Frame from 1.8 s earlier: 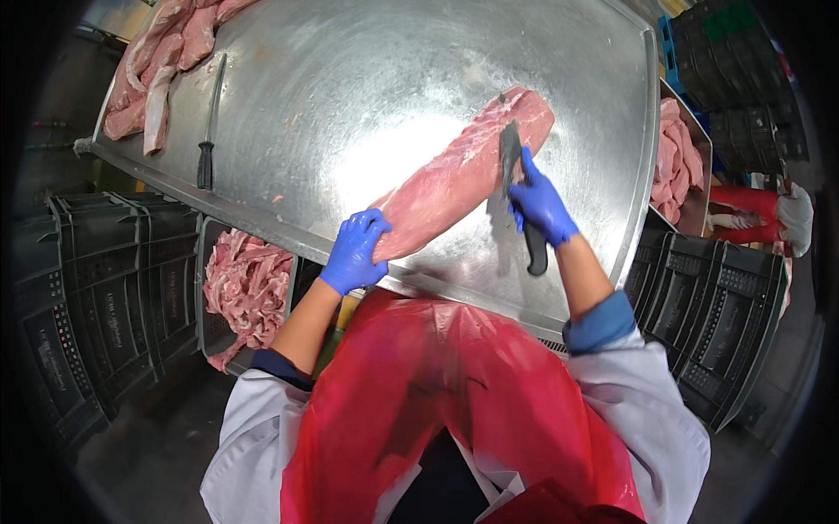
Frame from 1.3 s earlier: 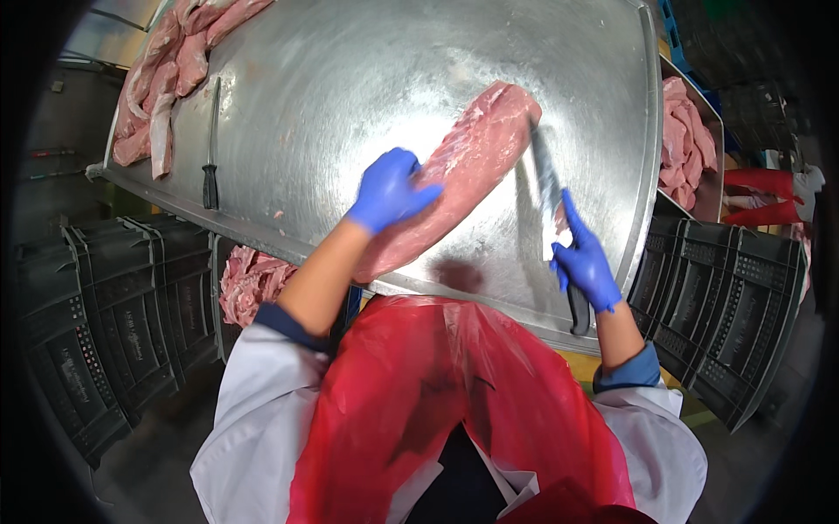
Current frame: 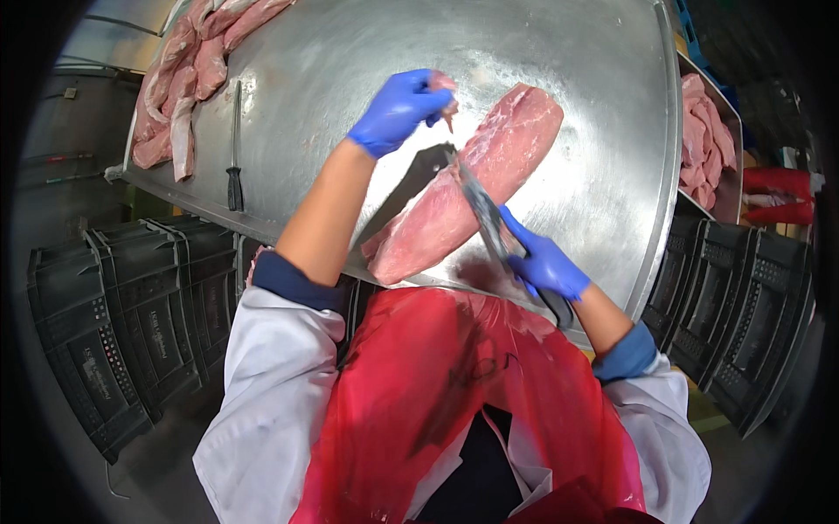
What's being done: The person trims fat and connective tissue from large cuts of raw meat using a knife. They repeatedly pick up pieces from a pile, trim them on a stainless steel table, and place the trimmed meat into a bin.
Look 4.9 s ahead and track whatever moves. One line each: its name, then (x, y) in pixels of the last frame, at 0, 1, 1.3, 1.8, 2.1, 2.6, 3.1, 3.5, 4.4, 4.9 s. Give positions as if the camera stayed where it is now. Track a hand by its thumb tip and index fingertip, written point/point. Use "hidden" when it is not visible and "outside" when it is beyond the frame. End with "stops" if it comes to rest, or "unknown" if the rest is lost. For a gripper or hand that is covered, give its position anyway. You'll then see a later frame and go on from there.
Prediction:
large black-handled knife: (502, 244) (588, 200) (594, 248) (596, 252) (599, 263) (618, 271) (621, 227) (613, 249) (562, 257) (550, 220)
raw pork loin: (465, 190) (447, 150) (448, 142) (418, 92) (425, 121) (516, 161) (512, 175) (508, 176) (504, 182) (504, 182)
left hand: (441, 91)/(443, 85) (413, 169)/(412, 159) (438, 198)/(421, 149) (405, 139)/(386, 91) (425, 162)/(394, 127) (503, 176)/(521, 138) (516, 201)/(527, 164) (571, 207)/(570, 204) (576, 174)/(573, 177) (592, 163)/(592, 167)
right hand: (502, 255)/(494, 204) (581, 211)/(603, 184) (585, 260)/(611, 235) (585, 266)/(611, 239) (589, 276)/(615, 250) (604, 278)/(638, 264) (607, 229)/(642, 220) (600, 249)/(634, 239) (558, 257)/(578, 218) (551, 231)/(562, 190)

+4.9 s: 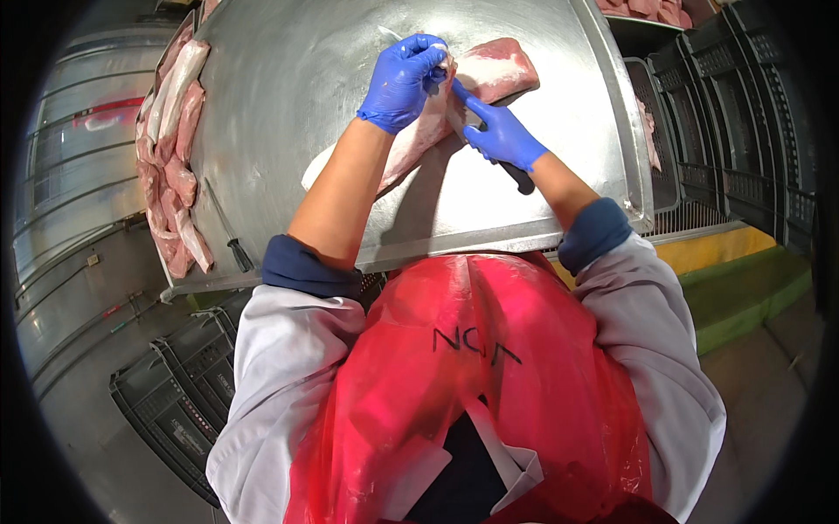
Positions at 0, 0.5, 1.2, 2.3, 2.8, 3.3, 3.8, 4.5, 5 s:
large black-handled knife: (469, 131) (488, 157) (470, 94) (423, 193) (366, 194) (351, 218) (422, 230) (533, 103) (499, 191)
short strip of fat: (444, 65) (403, 65) hidden hidden hidden hidden hidden hidden hidden
strip of fatty meat trimming: hidden hidden hidden (354, 158) (295, 198) (224, 249) (508, 127) hidden hidden
left hand: (437, 52)/(442, 55) (381, 56)/(388, 58) (413, 158)/(410, 141) (340, 123)/(338, 112) (291, 133)/(295, 118) (181, 201)/(179, 188) unknown
right hand: (476, 141)/(462, 95) (488, 158)/(460, 118) (487, 121)/(475, 71) (413, 189)/(396, 156) (371, 195)/(356, 154) (367, 235)/(345, 194) (389, 199)/(376, 150) (524, 124)/(545, 82) (501, 216)/(520, 168)

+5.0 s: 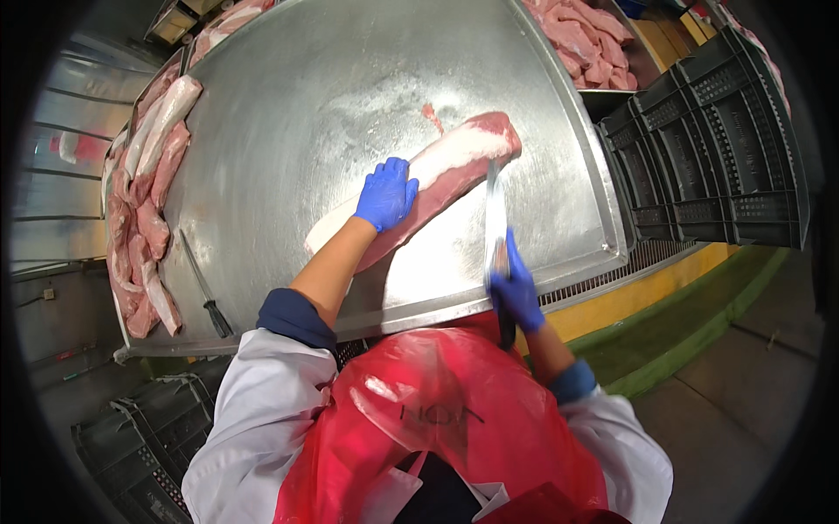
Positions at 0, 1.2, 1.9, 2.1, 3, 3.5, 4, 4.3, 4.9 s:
large black-handled knife: (498, 249) (500, 159) (478, 199) (471, 190) (443, 239) (398, 223) (393, 260) (368, 240) (354, 243)
long strip of fat trimming: hidden (481, 127) (466, 102) (468, 107) (414, 132) (366, 160) (309, 195) (290, 219) (245, 241)
left hand: (413, 183)/(406, 171) (482, 131)/(470, 136) (475, 94)/(467, 105) (475, 95)/(469, 101) (428, 62)/(428, 69) (372, 50)/(367, 60) (289, 44)/(281, 51) (234, 52)/(229, 59) unknown
right hand: (501, 272)/(517, 228) (500, 185)/(501, 142) (480, 211)/(477, 169) (471, 199)/(469, 156) (452, 243)/(440, 201) (414, 242)/(400, 199) (400, 267)/(384, 225) (381, 260)/(368, 221) (348, 260)/(337, 228)

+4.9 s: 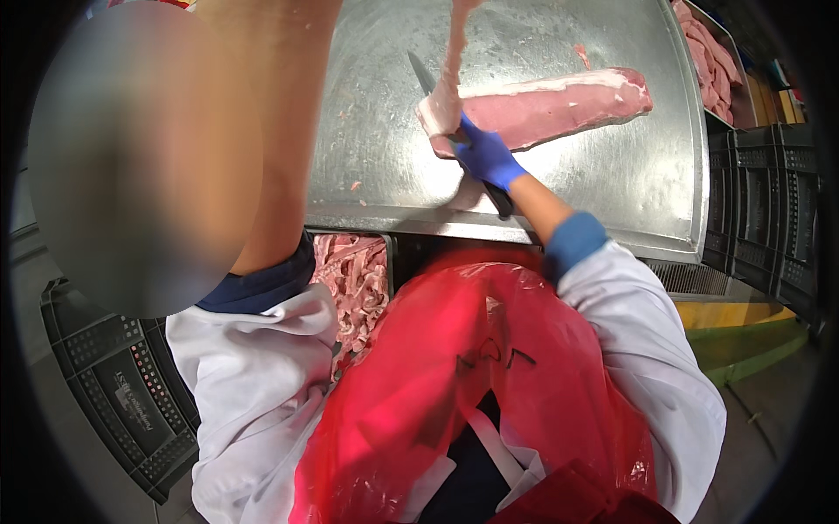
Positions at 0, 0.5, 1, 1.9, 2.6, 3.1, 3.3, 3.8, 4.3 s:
large black-handled knife: (459, 138) (412, 186) (605, 80) (607, 186) (589, 123) (568, 101) (566, 142) (532, 114) (513, 172)
raw pork loin: (537, 111) (537, 111) (537, 111) (518, 113) (509, 113) stops
long strip of fat trimming: (520, 13) outside (766, 68) hidden hidden hidden hidden hidden hidden
long strip of fat trimming: hidden hidden hidden hidden (552, 40) (561, 35) (541, 39) (541, 33) (491, 27)
right hand: (448, 154)/(442, 118) (426, 188)/(406, 147) (605, 84)/(607, 58) (621, 205)/(619, 159) (588, 113)/(580, 78) (570, 103)/(565, 69) (575, 139)/(564, 96) (540, 120)/(533, 79) (519, 171)/(514, 124)

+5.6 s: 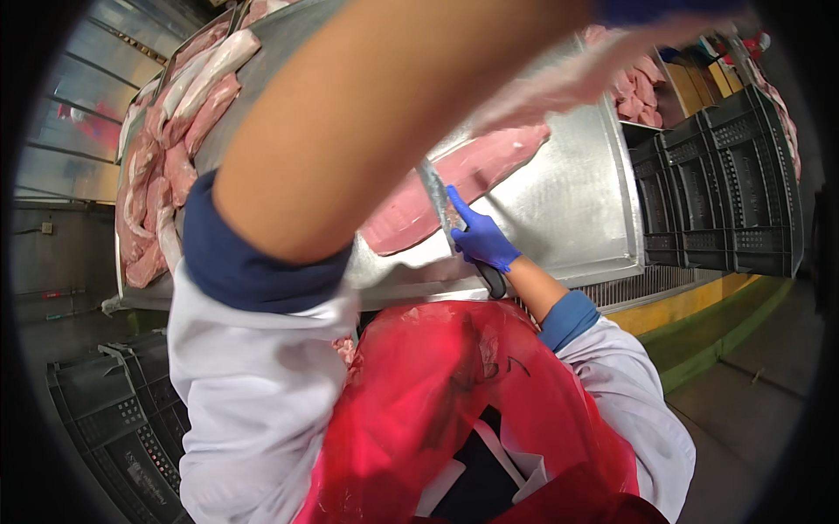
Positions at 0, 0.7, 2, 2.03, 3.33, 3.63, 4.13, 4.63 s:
large black-handled knife: (450, 223) (552, 136) (524, 168) (524, 170) (516, 226) (495, 230) (435, 294) (498, 170)
raw pork loin: (454, 183) (481, 197) (478, 204) stops
wide flap of meat trimming: hidden hidden hidden hidden (530, 117) (527, 117) (309, 207) hidden
left hand: (633, 58)/(623, 38) (453, 233)/(434, 199) (508, 121)/(503, 126) (510, 120)/(504, 125) (541, 104)/(538, 107) (529, 94)/(527, 98) (217, 239)/(229, 196) (368, 298)/(344, 272)
right hand: (461, 233)/(458, 189) (549, 138)/(553, 112) (525, 161)/(527, 129) (526, 164)/(528, 133) (521, 223)/(514, 187) (507, 240)/(496, 198) (444, 295)/(427, 259) (502, 181)/(496, 143)

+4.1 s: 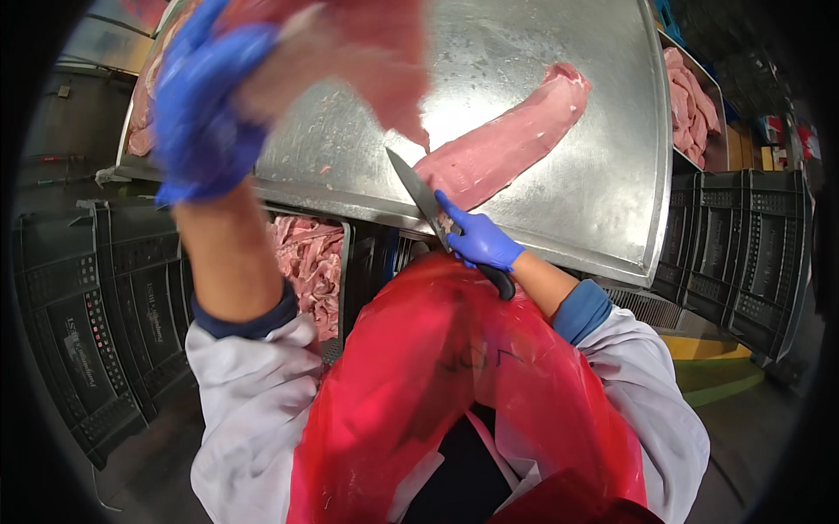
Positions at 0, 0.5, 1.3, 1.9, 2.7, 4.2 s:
large black-handled knife: (443, 225) (537, 120) (517, 215) (620, 233) (625, 215) (498, 101)
raw pork loin: (506, 147) (506, 147) (506, 147) (529, 108) hidden hidden
trimmed half of pork loin: hidden hidden (423, 122) (719, 78) hidden hidden
left hand: (230, 64)/(263, 23) (369, 214)/(349, 182) (438, 125)/(428, 100) (543, 128)/(522, 90) (463, 125)/(471, 120) (211, 128)/(190, 134)
right hand: (453, 228)/(443, 187) (538, 131)/(542, 92) (530, 234)/(528, 191) (611, 256)/(633, 228) (618, 234)/(636, 208) (496, 116)/(512, 90)

